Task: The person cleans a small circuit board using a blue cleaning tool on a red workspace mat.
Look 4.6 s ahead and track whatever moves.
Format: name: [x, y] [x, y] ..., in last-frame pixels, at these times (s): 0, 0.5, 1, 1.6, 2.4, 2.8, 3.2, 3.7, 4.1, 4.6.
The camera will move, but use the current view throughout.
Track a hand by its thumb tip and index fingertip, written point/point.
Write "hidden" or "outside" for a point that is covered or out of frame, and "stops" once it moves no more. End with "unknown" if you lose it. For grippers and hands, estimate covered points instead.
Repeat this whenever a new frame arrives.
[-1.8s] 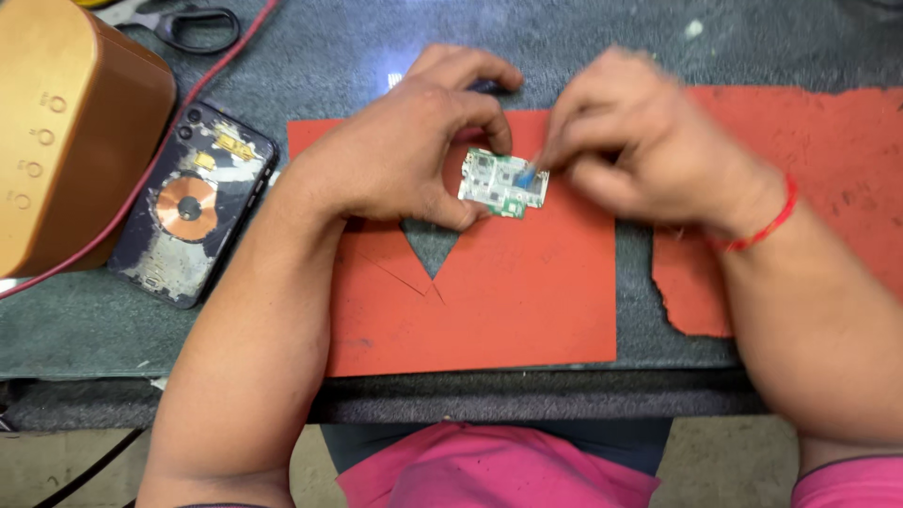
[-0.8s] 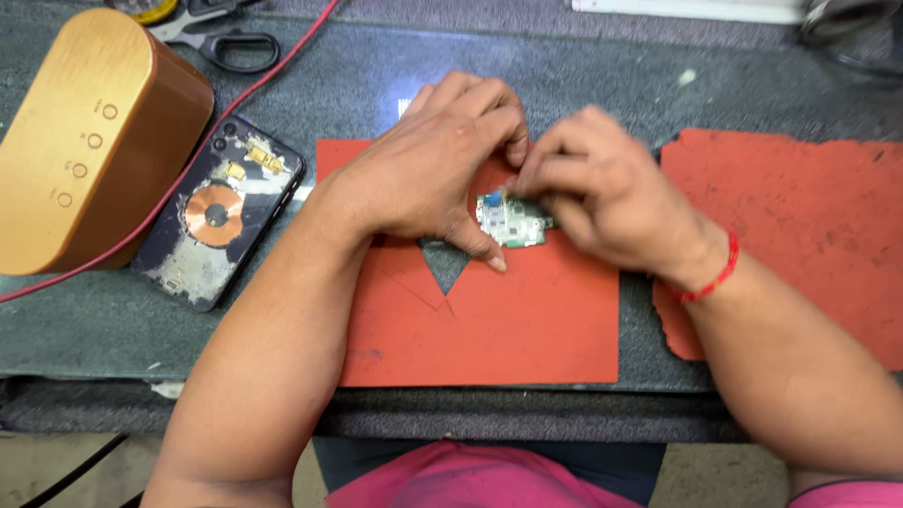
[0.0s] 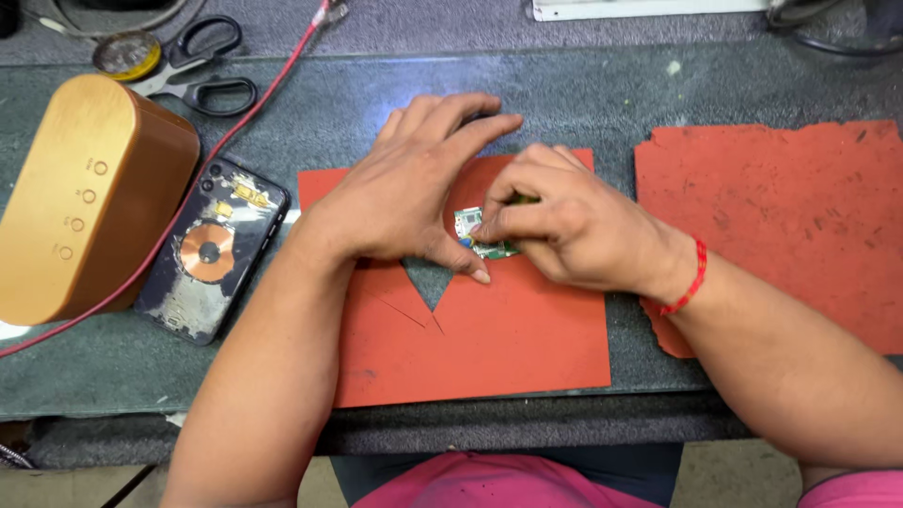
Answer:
small blue-tipped cleaning tool: [470, 240] [465, 230] [500, 232] [526, 240] [500, 252] [461, 216] [465, 230] [511, 209] [502, 243] [528, 231]
left hand: [469, 285]/[512, 119] [471, 284]/[515, 117] [472, 284]/[515, 121] [474, 285]/[516, 127] [472, 283]/[514, 116] [473, 281]/[512, 106] [469, 277]/[512, 100] [477, 279]/[512, 109] stops
right hand: [515, 232]/[492, 242] [510, 222]/[494, 231] [544, 222]/[525, 229] [569, 229]/[550, 236] [556, 230]/[538, 235] [510, 217]/[483, 220] [509, 225]/[488, 233] [554, 198]/[532, 206] [541, 236]/[534, 238] [571, 219]/[558, 227]

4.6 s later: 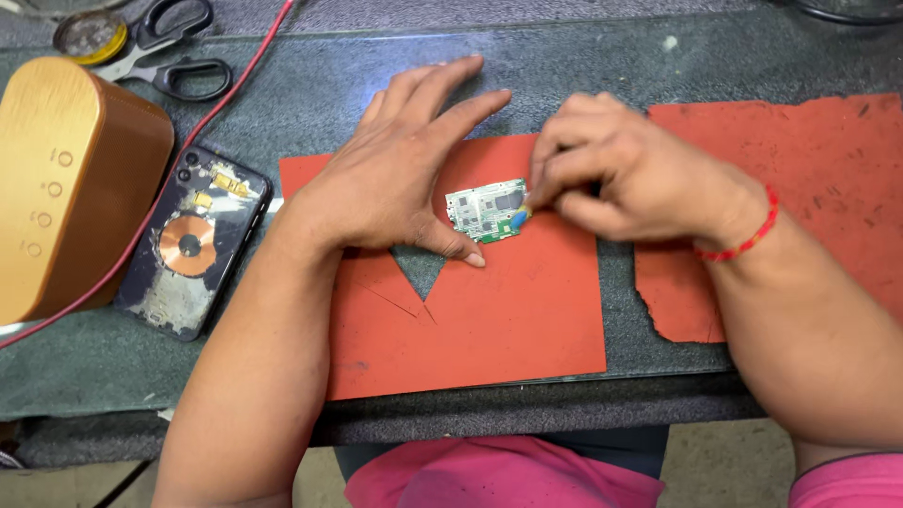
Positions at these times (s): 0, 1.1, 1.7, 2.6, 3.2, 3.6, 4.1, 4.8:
small blue-tipped cleaning tool: [522, 216] [506, 186] [527, 196] [528, 201] [522, 200] [520, 210] [519, 208] [517, 188]
right hand: [566, 202]/[553, 211] [548, 174]/[523, 175] [570, 184]/[554, 188] [576, 185]/[556, 190] [566, 185]/[554, 194] [566, 200]/[552, 204] [561, 197]/[549, 203] [559, 180]/[538, 183]

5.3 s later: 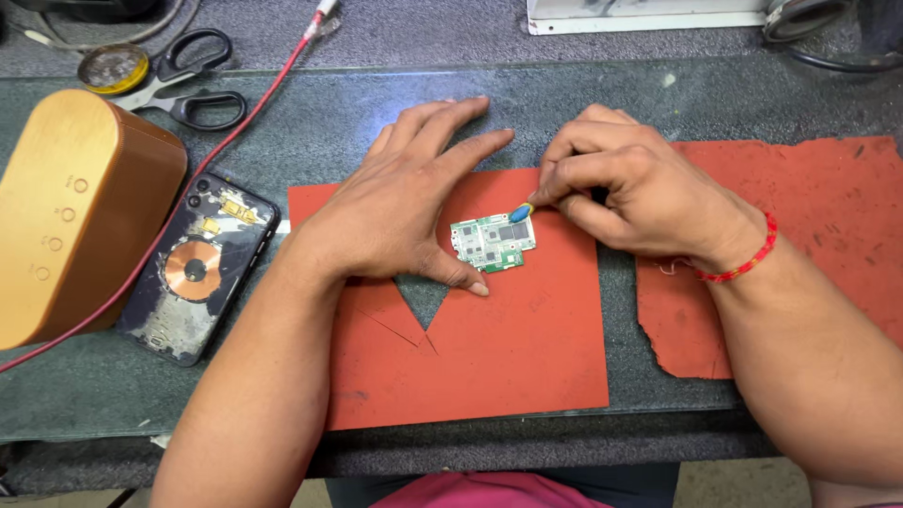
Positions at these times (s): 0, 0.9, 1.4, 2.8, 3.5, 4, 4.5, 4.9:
small blue-tipped cleaning tool: [523, 212] [510, 266] [496, 279] [487, 270] [496, 260] [489, 268] [495, 265] [507, 261]
small green and white circuit board: [491, 241] [493, 262] [494, 265] [489, 253] [490, 256] [488, 258] [492, 260] [498, 259]
left hand: [475, 301]/[506, 132] [478, 311]/[512, 159] [477, 315]/[518, 161] [473, 310]/[509, 144] [470, 307]/[508, 151] [469, 304]/[508, 151] [470, 306]/[504, 158] [475, 309]/[507, 161]
right hand: [560, 201]/[543, 205] [549, 258]/[539, 258] [540, 275]/[522, 273] [528, 264]/[515, 268] [545, 249]/[529, 258] [538, 259]/[522, 268] [536, 257]/[523, 260] [550, 250]/[532, 258]

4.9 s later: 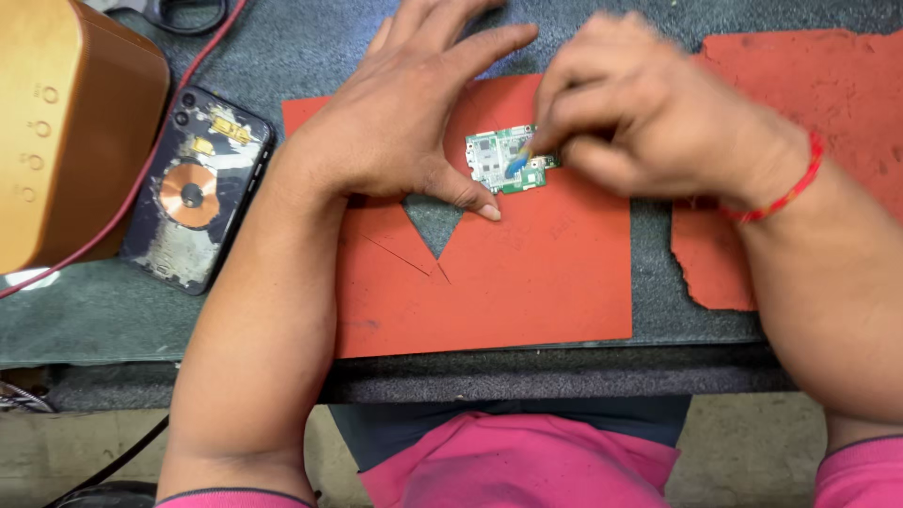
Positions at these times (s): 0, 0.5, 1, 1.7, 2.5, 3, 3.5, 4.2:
small blue-tipped cleaning tool: [521, 161] [519, 166] [529, 134] [524, 156] [550, 169] [536, 177] [521, 168] [498, 129]
left hand: [483, 218]/[526, 28] [484, 217]/[528, 33] [484, 217]/[529, 26] [479, 215]/[530, 26] [483, 219]/[531, 23] [486, 218]/[543, 22] [484, 220]/[534, 24] [487, 216]/[525, 28]
right hand: [573, 147]/[551, 155] [568, 158]/[548, 159] [572, 124]/[553, 128] [585, 149]/[564, 148] [598, 156]/[584, 159] [588, 164]/[575, 170] [577, 158]/[558, 168] [551, 138]/[522, 144]

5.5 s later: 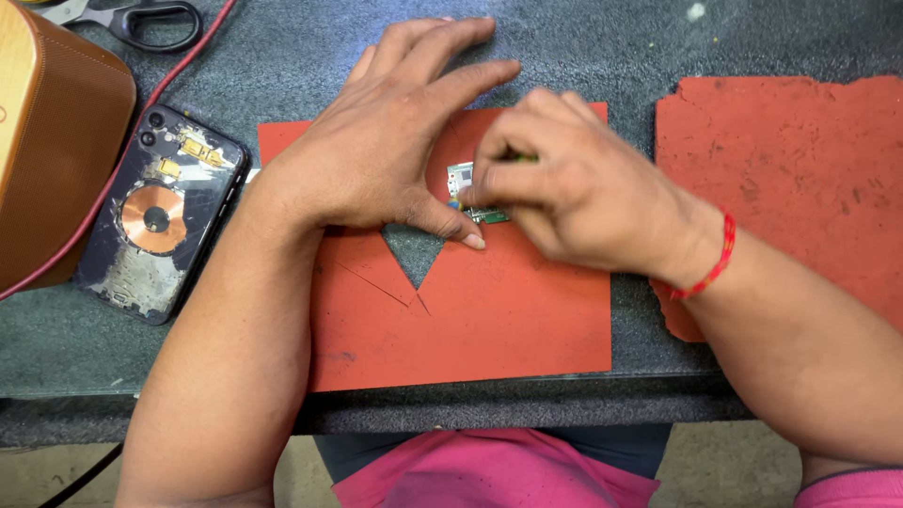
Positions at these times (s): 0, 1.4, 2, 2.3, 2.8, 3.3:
small blue-tipped cleaning tool: [457, 203] [511, 207] [531, 172] [539, 159] [534, 150] [536, 166]
right hand: [516, 207]/[494, 210] [563, 198]/[553, 206] [583, 161]/[569, 164] [592, 142]/[571, 147] [574, 152]/[554, 156] [587, 152]/[570, 159]

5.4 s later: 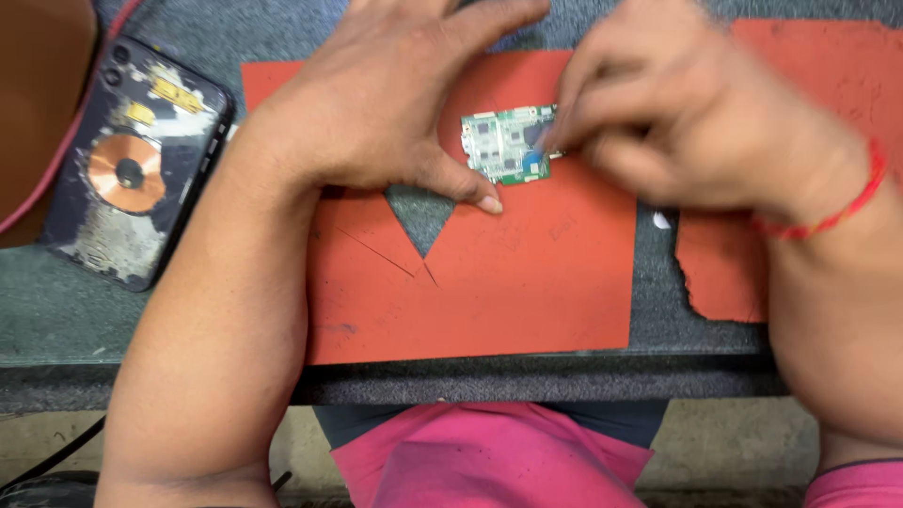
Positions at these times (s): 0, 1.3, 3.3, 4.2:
small blue-tipped cleaning tool: [538, 154] [474, 160] [528, 181] [552, 126]
right hand: [605, 128]/[564, 129] [543, 136]/[513, 147] [606, 137]/[579, 146] [625, 111]/[590, 119]

